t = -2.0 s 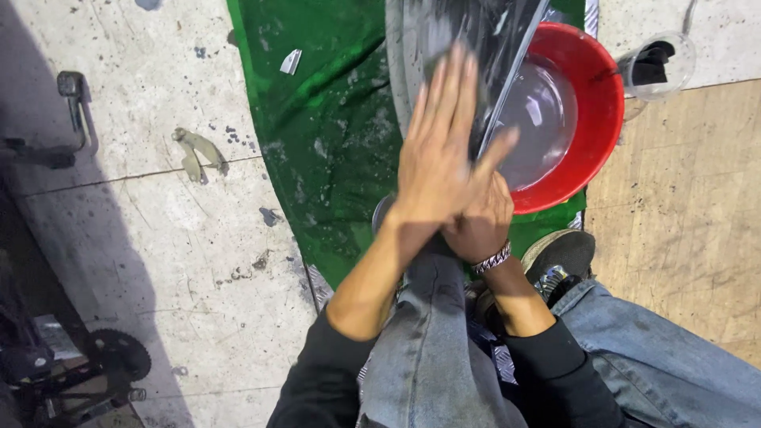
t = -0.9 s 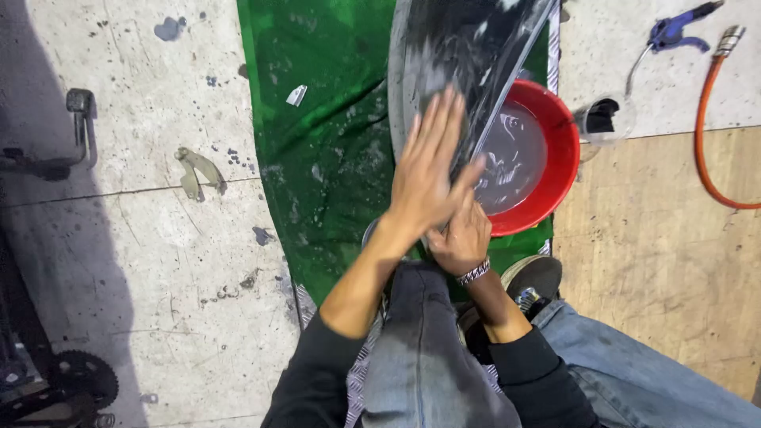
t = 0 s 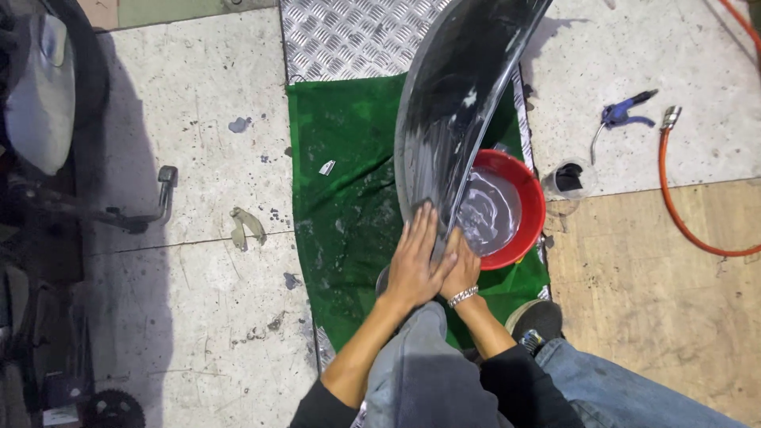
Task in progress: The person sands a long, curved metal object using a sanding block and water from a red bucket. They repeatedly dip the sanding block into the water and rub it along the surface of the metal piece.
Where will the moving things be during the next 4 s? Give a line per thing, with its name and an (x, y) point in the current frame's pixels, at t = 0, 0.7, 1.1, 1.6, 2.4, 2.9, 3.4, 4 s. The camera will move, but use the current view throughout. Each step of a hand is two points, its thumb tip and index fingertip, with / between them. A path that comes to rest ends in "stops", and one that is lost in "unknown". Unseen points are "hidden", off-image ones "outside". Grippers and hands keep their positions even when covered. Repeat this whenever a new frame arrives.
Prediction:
long curved black and gray panel: (453, 107) (455, 105) (458, 106) (446, 134) (462, 131) (470, 118) (468, 98) (459, 108)
small dark sanding block: (424, 214) (433, 186) (438, 160) (430, 247) (433, 201) (435, 167) (451, 121) (426, 180)
left hand: (459, 248)/(438, 203) (467, 219)/(444, 174) (477, 200)/(447, 155) (448, 257)/(438, 242) (486, 218)/(486, 224) (435, 177)/(438, 162) (465, 165)/(457, 123) (451, 218)/(434, 176)
right hand: (435, 252)/(454, 229) (434, 250)/(453, 233) (433, 258)/(451, 236) (456, 271)/(473, 226) (529, 251)/(545, 234) (451, 248)/(469, 222) (451, 243)/(453, 229) (455, 243)/(452, 228)

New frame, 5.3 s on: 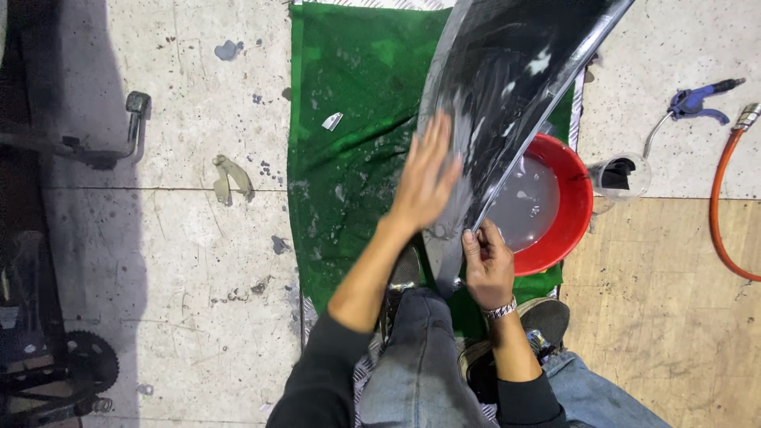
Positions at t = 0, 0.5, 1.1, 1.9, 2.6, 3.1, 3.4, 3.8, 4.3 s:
long curved black and gray panel: (505, 81) (476, 135) (465, 153) (468, 163) (463, 167) (455, 170) (466, 172) (455, 173) (459, 173)
small dark sanding block: (442, 128) (436, 173) (433, 197) (440, 174) (439, 149) (431, 217) stops
left hand: (462, 164)/(449, 118) (456, 217)/(444, 170) (453, 242)/(443, 196) (460, 217)/(445, 175) (461, 192)/(448, 153) (449, 264)/(440, 218) (457, 157)/(454, 135) (450, 256)/(439, 209) (445, 263)/(439, 214)
right hand: (469, 231)/(479, 211) (463, 233)/(469, 215) (461, 233)/(465, 212) (463, 238)/(469, 217) (463, 240)/(467, 220) stops

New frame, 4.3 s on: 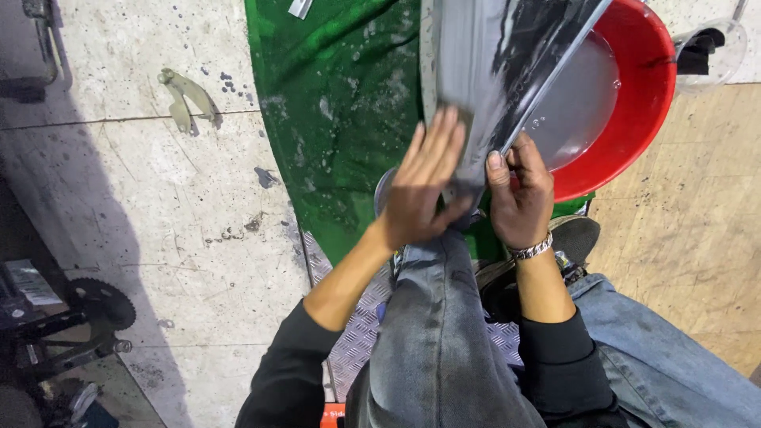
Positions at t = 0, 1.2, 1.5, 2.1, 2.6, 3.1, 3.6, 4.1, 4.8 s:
small dark sanding block: (452, 124) (453, 33) (456, 90) (457, 129) (465, 96) (463, 79) (461, 61) (453, 147) (450, 138)
left hand: (470, 191)/(463, 119) (483, 115)/(462, 46) (485, 157)/(466, 91) (479, 198)/(468, 132) (484, 163)/(474, 98) (507, 34)/outside (488, 130)/(471, 64) (477, 209)/(465, 150) (475, 205)/(462, 136)

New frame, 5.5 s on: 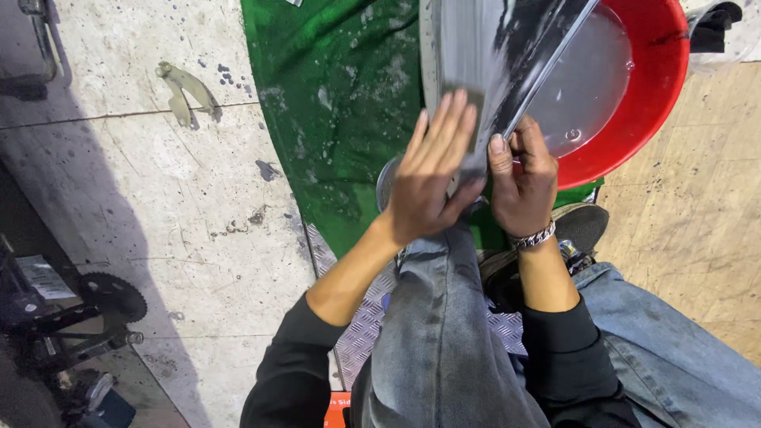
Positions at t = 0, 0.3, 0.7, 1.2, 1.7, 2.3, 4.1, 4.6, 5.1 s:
long curved black and gray panel: (497, 40) (510, 45) (494, 42) (498, 40) (505, 39) (509, 44) (497, 45) (512, 42) (504, 49)
small dark sanding block: (463, 106) (461, 99) (460, 90) (464, 110) hidden hidden (464, 116) (486, 59) (470, 56)

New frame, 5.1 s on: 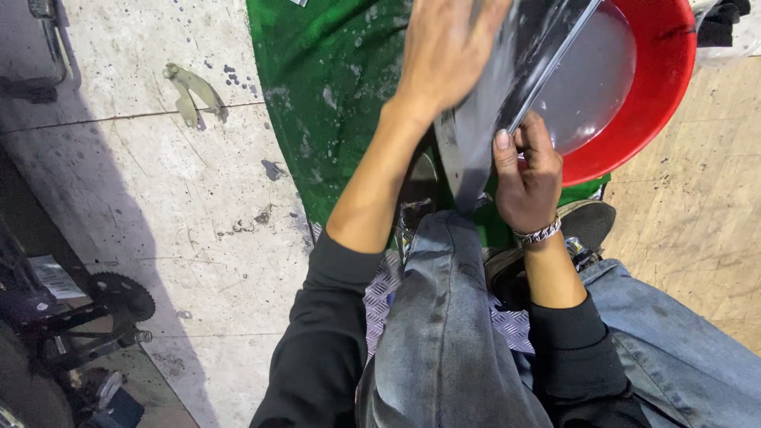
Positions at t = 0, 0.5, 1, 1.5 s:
long curved black and gray panel: (509, 40) (499, 36) (508, 34) (491, 52)
small dark sanding block: (473, 48) (458, 46) (486, 95) hidden
right hand: (500, 136)/(506, 108) (499, 137)/(509, 104) (522, 144)/(529, 102) (670, 112)/(676, 87)

